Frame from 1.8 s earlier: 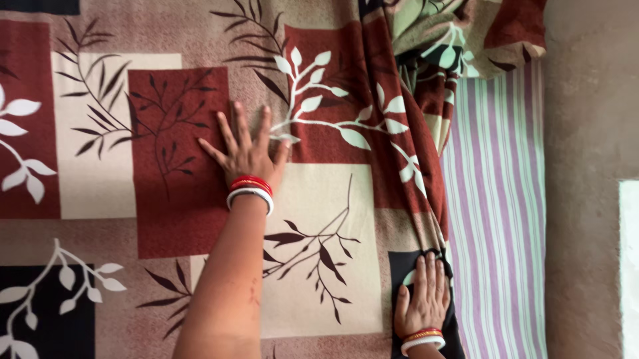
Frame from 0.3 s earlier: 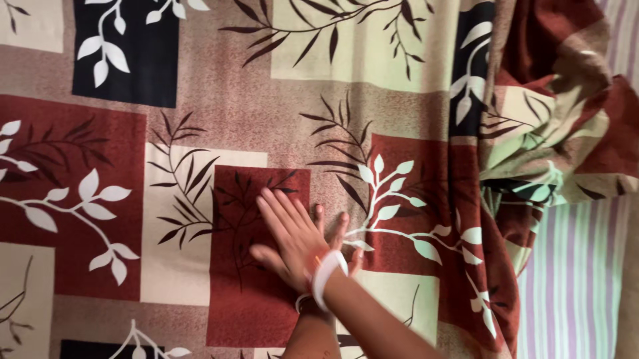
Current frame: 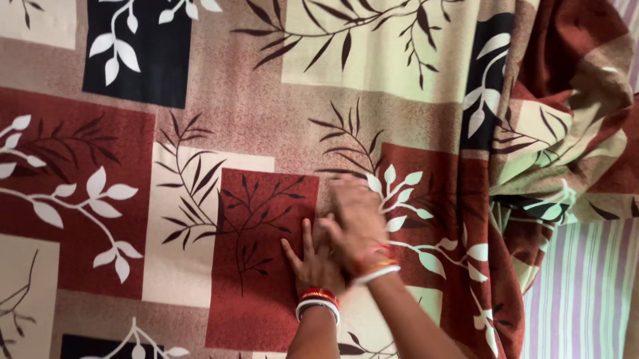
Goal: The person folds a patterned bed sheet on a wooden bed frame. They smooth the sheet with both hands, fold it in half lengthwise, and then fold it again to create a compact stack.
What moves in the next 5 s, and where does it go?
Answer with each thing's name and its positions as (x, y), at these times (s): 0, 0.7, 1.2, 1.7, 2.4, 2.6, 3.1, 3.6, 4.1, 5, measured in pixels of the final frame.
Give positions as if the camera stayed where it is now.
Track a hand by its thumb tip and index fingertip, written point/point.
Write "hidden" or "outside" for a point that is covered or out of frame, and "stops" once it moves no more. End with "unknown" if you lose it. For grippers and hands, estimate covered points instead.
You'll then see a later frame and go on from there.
maroon and cream leaf-patterned bed sheet: (295, 175) (296, 171) (301, 155) (305, 152) (306, 130) (308, 131) (309, 124) (310, 124) (309, 95) (306, 76)
left hand: (350, 262)/(340, 223) (358, 256)/(349, 220) (359, 257)/(349, 221) (216, 116)/(181, 87) (407, 119)/(401, 74) (407, 118)/(401, 74) (406, 116)/(400, 73) (404, 117)/(400, 74) (407, 117)/(402, 71) (400, 118)/(398, 74)
right hand: (324, 223)/(335, 183) (442, 215)/(461, 186) (451, 219)/(461, 186) (453, 228)/(461, 188) (450, 229)/(458, 189) (450, 229)/(459, 191) (450, 226)/(460, 188) (449, 225)/(459, 191) (307, 72)/(316, 37) (458, 38)/(471, 5)

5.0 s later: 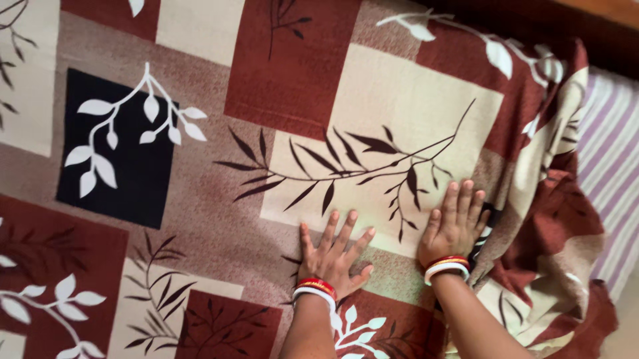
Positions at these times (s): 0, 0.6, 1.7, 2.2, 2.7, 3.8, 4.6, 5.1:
maroon and cream leaf-patterned bed sheet: (285, 209) (290, 192) (260, 156) (265, 160) (276, 135) (296, 127) (301, 130) (298, 137)
left hand: (368, 268)/(374, 229) (368, 267)/(371, 229) (315, 196)/(305, 157) (313, 197)/(305, 159) (310, 198)/(303, 159) (308, 195)/(302, 158) outside outside
right hand: (437, 209)/(456, 181) (439, 212)/(453, 186) (439, 209)/(453, 184) (437, 211)/(453, 184) (434, 214)/(451, 186) (425, 142)/(435, 99) (541, 57)/(541, 58) (533, 55)/(536, 70)

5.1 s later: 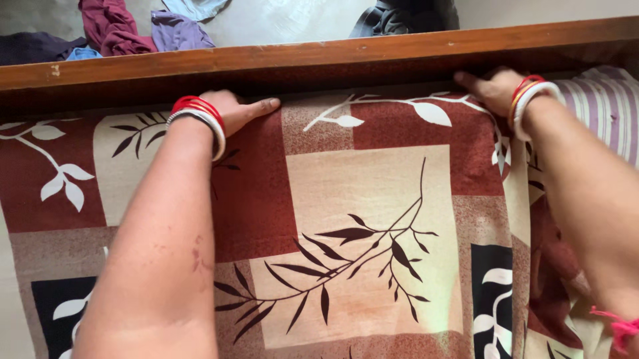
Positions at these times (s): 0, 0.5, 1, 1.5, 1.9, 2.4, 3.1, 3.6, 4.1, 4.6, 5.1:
maroon and cream leaf-patterned bed sheet: (275, 244) (259, 246) (189, 266) (99, 267) (47, 283) (18, 295) (26, 294) (30, 296) (32, 285) (110, 262) (186, 248)
left hand: (275, 106)/(237, 120) (196, 154)/(172, 131) (193, 265)/(154, 246) (183, 270)/(146, 248) (181, 271)/(148, 248) (192, 273)/(163, 249) (186, 271)/(153, 248) (185, 272)/(152, 249) (189, 273)/(160, 248) (179, 272)/(149, 247) (181, 274)/(150, 249)
right hand: (459, 84)/(470, 90) (465, 84)/(474, 80) (273, 180)/(254, 186) (127, 132)/(140, 109) (102, 129)/(126, 111) outside (10, 150)/(9, 124) outside/(62, 123) (47, 179)/(2, 136) (206, 134)/(198, 103) (288, 202)/(275, 162)

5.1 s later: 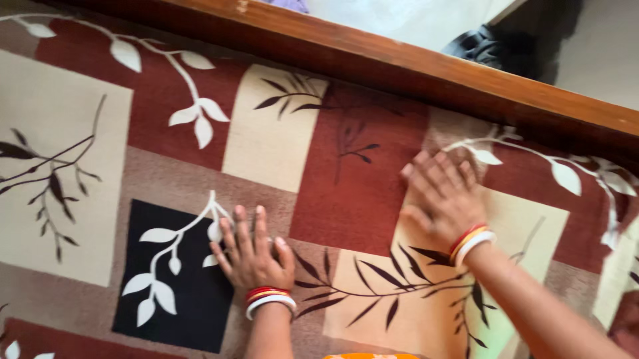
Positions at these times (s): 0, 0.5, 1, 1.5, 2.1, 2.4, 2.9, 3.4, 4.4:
maroon and cream leaf-patterned bed sheet: (295, 219) (330, 230) (356, 241) (376, 251) (406, 272) (416, 278) (420, 274) (398, 262) (408, 268)
left hand: (278, 241)/(260, 208) (277, 240)/(261, 209) (276, 238)/(256, 209) (477, 299)/(472, 248) (488, 303)/(483, 251) (484, 301)/(477, 248) stops
right hand: (404, 210)/(407, 168) (496, 150)/(505, 131) (568, 183)/(584, 154) (570, 215)/(582, 182) (598, 310)/(605, 285) (633, 304)/(613, 286) (614, 304)/(605, 279) (625, 268)/(629, 263) outside

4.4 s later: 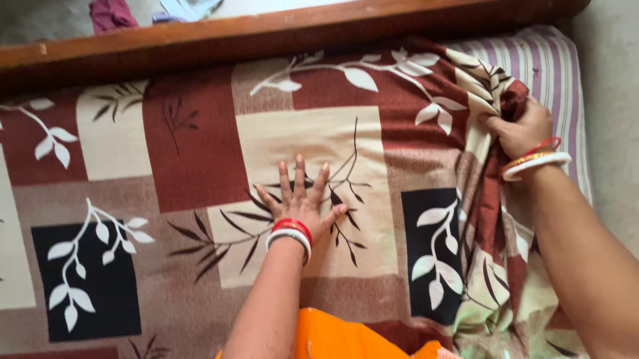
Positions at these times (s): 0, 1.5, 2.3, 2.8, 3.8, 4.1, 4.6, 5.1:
maroon and cream leaf-patterned bed sheet: (275, 204) (275, 204) (276, 198) (274, 198) (261, 197) (261, 194) (271, 181) (273, 184)
left hand: (346, 209)/(326, 165) (347, 210)/(327, 165) (348, 208)/(329, 165) (348, 210)/(327, 166) (291, 259)/(296, 224) (301, 195)/(301, 157) (296, 119)/(294, 83) (302, 94)/(274, 66)
right hand: (485, 118)/(496, 105) (491, 99)/(531, 73) (361, 197)/(356, 155) (365, 173)/(362, 133) (340, 132)/(327, 93) (315, 289)/(283, 267) (321, 139)/(308, 104) (329, 77)/(334, 55)

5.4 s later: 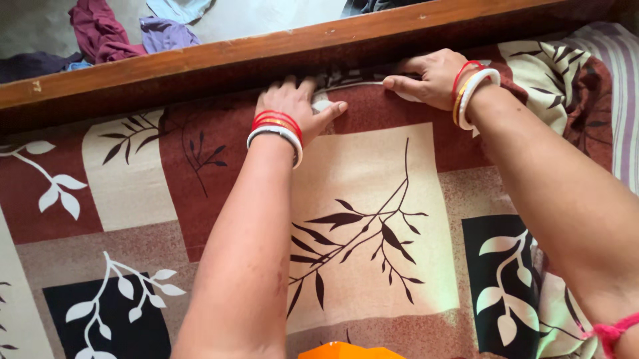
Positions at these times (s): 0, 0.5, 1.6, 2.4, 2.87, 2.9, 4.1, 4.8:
maroon and cream leaf-patterned bed sheet: (310, 219) (312, 217) (364, 203) (391, 168) (393, 143) (391, 142) (416, 152) (416, 151)
left hand: (346, 106)/(311, 86) (343, 92)/(305, 100) (382, 150)/(373, 104) (370, 157)/(360, 118) (369, 161)/(359, 126) (369, 162)/(359, 126) (406, 122)/(413, 57) (403, 129)/(406, 69)
right hand: (385, 84)/(401, 78) (402, 57)/(417, 64) (467, 146)/(476, 100) (477, 141)/(480, 99) (477, 141)/(478, 101) (478, 140)/(478, 100) (467, 147)/(473, 104) (464, 148)/(470, 109)

